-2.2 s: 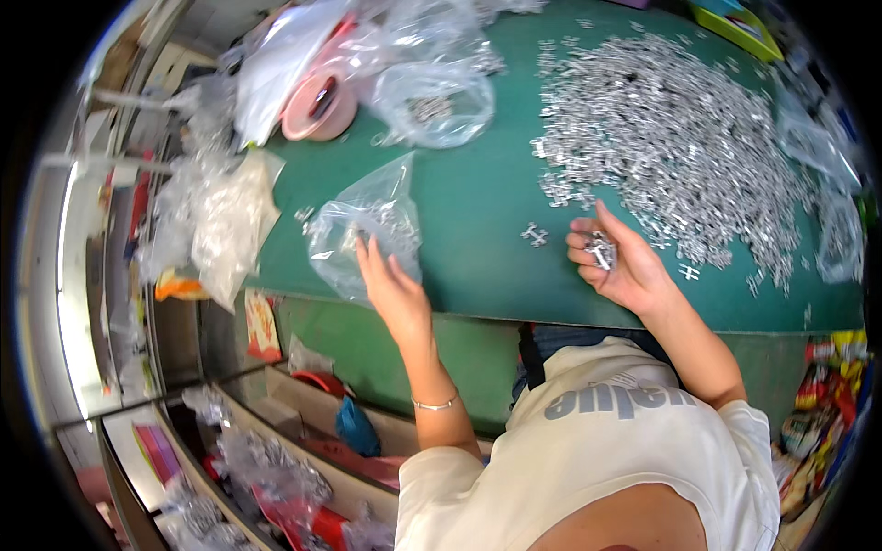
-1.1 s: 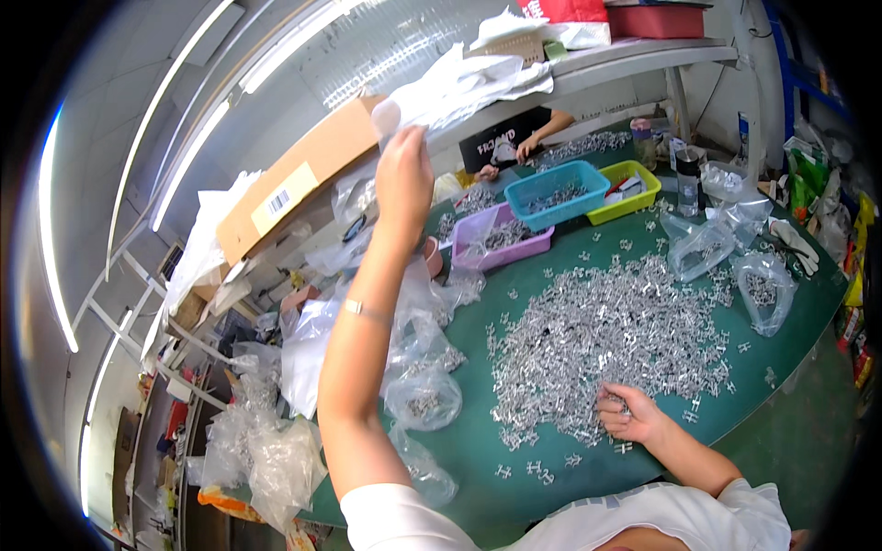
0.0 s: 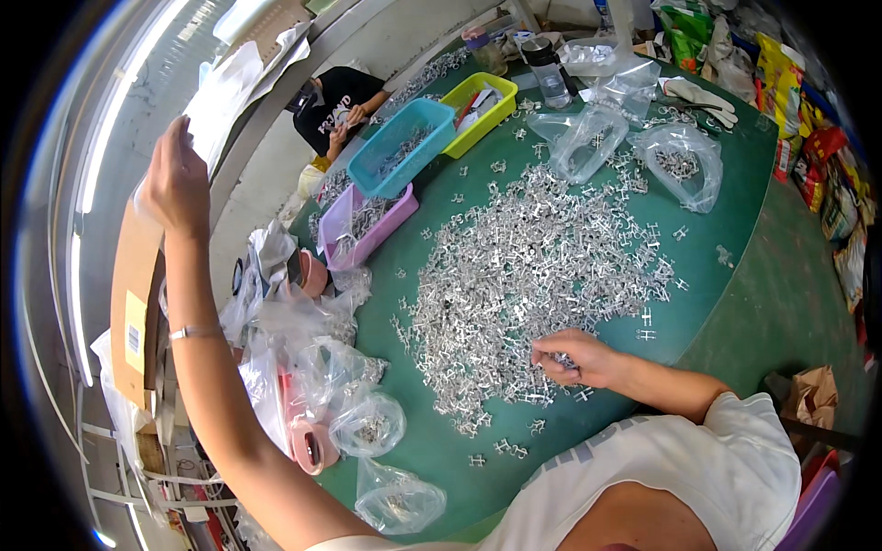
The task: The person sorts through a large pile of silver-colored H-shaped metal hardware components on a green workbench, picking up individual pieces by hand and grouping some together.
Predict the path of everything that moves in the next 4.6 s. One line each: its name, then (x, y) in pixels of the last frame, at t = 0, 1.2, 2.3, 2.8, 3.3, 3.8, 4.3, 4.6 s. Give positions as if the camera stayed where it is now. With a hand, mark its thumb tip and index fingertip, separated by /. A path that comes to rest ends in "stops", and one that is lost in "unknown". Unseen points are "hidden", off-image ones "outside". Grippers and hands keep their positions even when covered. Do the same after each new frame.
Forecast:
empty clear plastic bag: (220, 103) (485, 378) (601, 226) (609, 258) (617, 290) (605, 303) (616, 302) (612, 298)
left hand: (183, 129)/(185, 117) (424, 380)/(426, 371) (572, 321)/(566, 286) (558, 319)/(553, 313) (585, 349)/(579, 342) (529, 342)/(521, 333) (525, 331)/(524, 321) (554, 313)/(525, 282)
right hand: (538, 343)/(535, 363) (577, 318)/(558, 295) (574, 280)/(569, 291) (581, 321)/(583, 329) (579, 320)/(580, 313) (613, 316)/(627, 308) (631, 290)/(634, 297) (611, 318)/(623, 328)

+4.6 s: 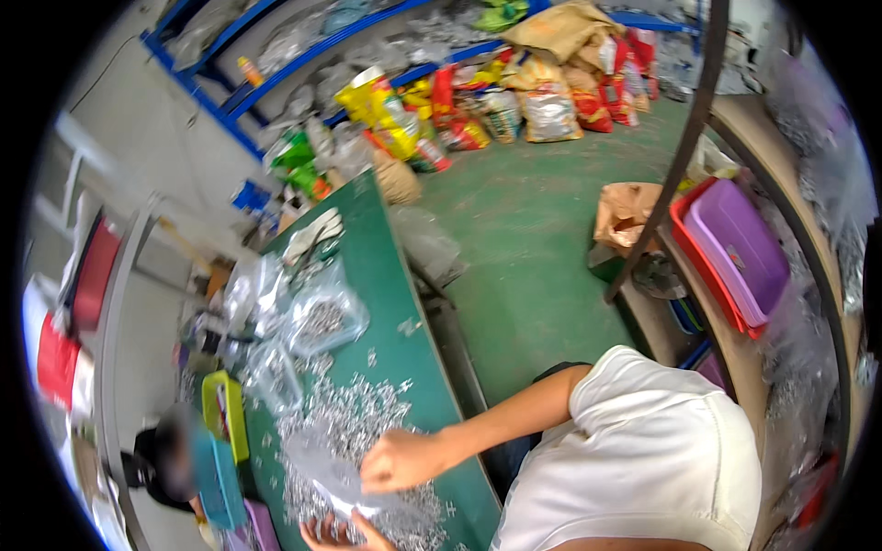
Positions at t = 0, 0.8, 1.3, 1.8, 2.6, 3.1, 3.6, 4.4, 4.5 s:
empty clear plastic bag: (345, 489) (324, 453) (329, 474) (314, 490) (270, 515) (216, 463) (290, 485) stops
handful of silver metal pieces: hidden hidden (370, 450) (383, 495) hidden hidden hidden hidden hidden
left hand: (345, 522)/(313, 527) (350, 537)/(333, 536) (347, 533)/(328, 522) (357, 512)/(358, 510) (284, 500)/(293, 498) (215, 455)/(207, 455) (276, 479)/(253, 488) outside outside
right hand: (371, 487)/(389, 478) (331, 450)/(351, 463) (342, 433)/(362, 446) (373, 504)/(367, 504) (310, 486)/(303, 483) (262, 445)/(249, 424) (303, 458)/(289, 454) (378, 469)/(355, 466) (374, 454)/(354, 445)

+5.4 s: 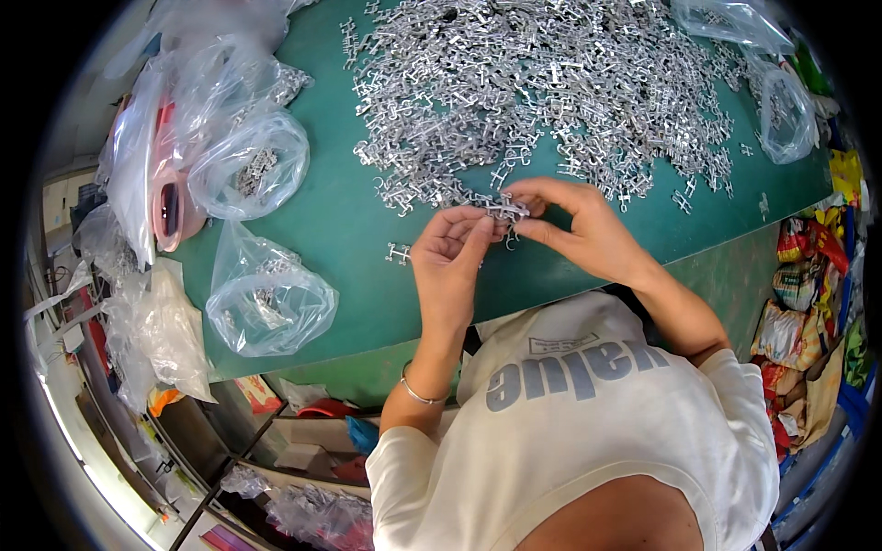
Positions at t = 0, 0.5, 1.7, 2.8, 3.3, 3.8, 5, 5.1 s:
tangled silver H-shaped pieces: (504, 211) (513, 221) (523, 260) (538, 261) (546, 258) (545, 263) (537, 255) (520, 250)
left hand: (486, 224)/(484, 212) (496, 233)/(497, 220) (507, 272)/(501, 240) (518, 270)/(517, 238) (524, 264)/(525, 237) (519, 270)/(524, 251) (524, 272)/(523, 244) (510, 258)/(501, 226)
right hand: (525, 228)/(510, 198) (534, 223)/(531, 217) (551, 259)/(541, 244) (559, 253)/(551, 264) (566, 240)/(562, 262) (551, 239)/(569, 265) (546, 232)/(571, 243) (546, 221)/(568, 236)

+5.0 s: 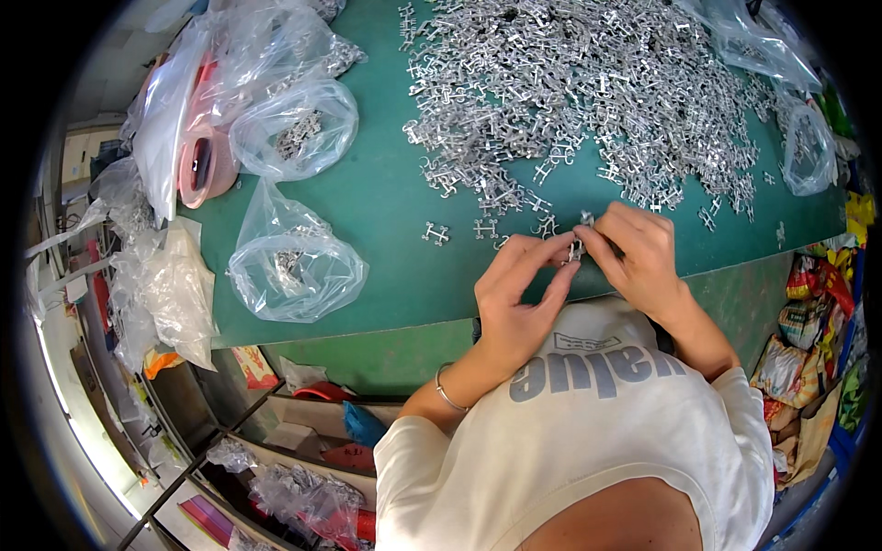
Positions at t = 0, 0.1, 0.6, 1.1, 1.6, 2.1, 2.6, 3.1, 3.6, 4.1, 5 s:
tangled silver H-shaped pieces: (576, 248) (561, 241) (517, 243) hidden hidden hidden hidden hidden hidden hidden hidden
tangled silver H-shaped pieces: hidden hidden hidden hidden (497, 211) (536, 219) (549, 227) (557, 226) (555, 228) (562, 234) (560, 214)
left hand: (561, 263)/(565, 235) (550, 248)/(545, 216) (514, 246)/(533, 225) (501, 208)/(490, 190) (480, 219)/(483, 211) (521, 233)/(516, 208) (541, 240)/(539, 224) (544, 246)/(543, 237) (545, 242)/(546, 233) (533, 237)/(542, 237) (533, 222)/(540, 204)
right hand: (586, 227)/(608, 241) (587, 217)/(605, 235) (602, 191)/(611, 186) (577, 208)/(569, 182) (545, 210)/(542, 195) (553, 224)/(543, 215) (573, 223)/(565, 217) (580, 218)/(573, 217) (576, 227)/(578, 223) (589, 218)/(593, 215) (585, 215)/(578, 202)

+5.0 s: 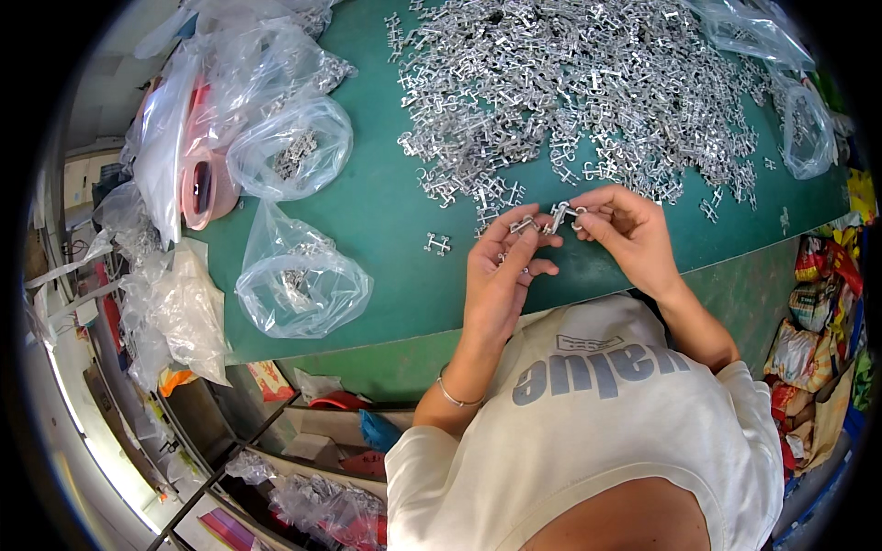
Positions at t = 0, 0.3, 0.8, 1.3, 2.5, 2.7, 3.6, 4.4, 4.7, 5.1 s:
tangled silver H-shaped pieces: (558, 218) (560, 226) (566, 229) (538, 221) hidden hidden hidden hidden hidden hidden
silver H-shaped metal piece: (437, 244) (437, 244) (437, 244) (437, 244) (437, 244) (437, 244) (433, 245) (480, 258) (498, 270) hidden
left hand: (531, 227)/(537, 208) (548, 242)/(552, 217) (560, 248)/(560, 231) (541, 233)/(544, 215) (488, 238)/(468, 215) (492, 243)/(470, 218) (454, 255)/(426, 237) (496, 253)/(485, 233) (500, 264)/(484, 242) (508, 279)/(490, 255)
right hand: (583, 217)/(576, 205) (587, 220)/(590, 212) (585, 216)/(584, 209) (600, 191)/(578, 181) (634, 187)/(619, 192) (589, 207)/(577, 226) (580, 212)/(575, 226) (558, 226)/(555, 202) (549, 240)/(551, 226) (531, 258)/(526, 238)

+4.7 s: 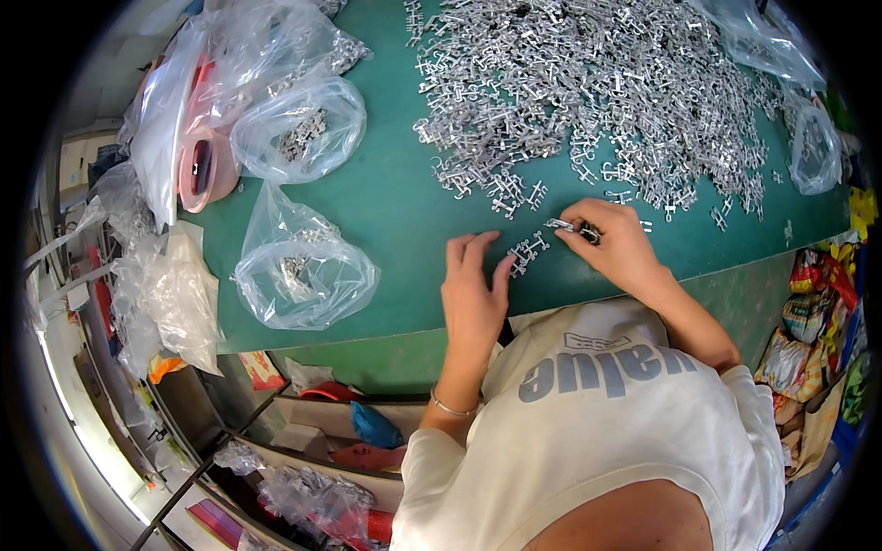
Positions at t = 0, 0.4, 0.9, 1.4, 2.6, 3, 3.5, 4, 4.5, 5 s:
empty clear plastic bag: (744, 33) (744, 33) (744, 33) (744, 33) (744, 33) (744, 33) (744, 33) outside outside outside
small bunch of silver H-shaped pieces: (529, 251) (523, 253) (522, 253) (532, 255) (540, 235) (556, 229) (555, 231) (551, 227) (561, 178) (585, 151)
left hand: (512, 260)/(497, 237) (518, 276)/(502, 250) (516, 272)/(498, 238) (533, 268)/(520, 239) (537, 243)/(529, 218) (552, 240)/(541, 211) (563, 236)/(557, 211) (556, 236)/(551, 211) (568, 191)/(560, 164) (591, 162)/(586, 135)
right hand: (563, 238)/(566, 224) (543, 256)/(540, 235) (537, 268)/(516, 229) (539, 268)/(533, 240) (541, 249)/(535, 224) (558, 245)/(551, 219) (631, 215)/(614, 205) (702, 14)/(710, 8) outside (661, 28)/outside

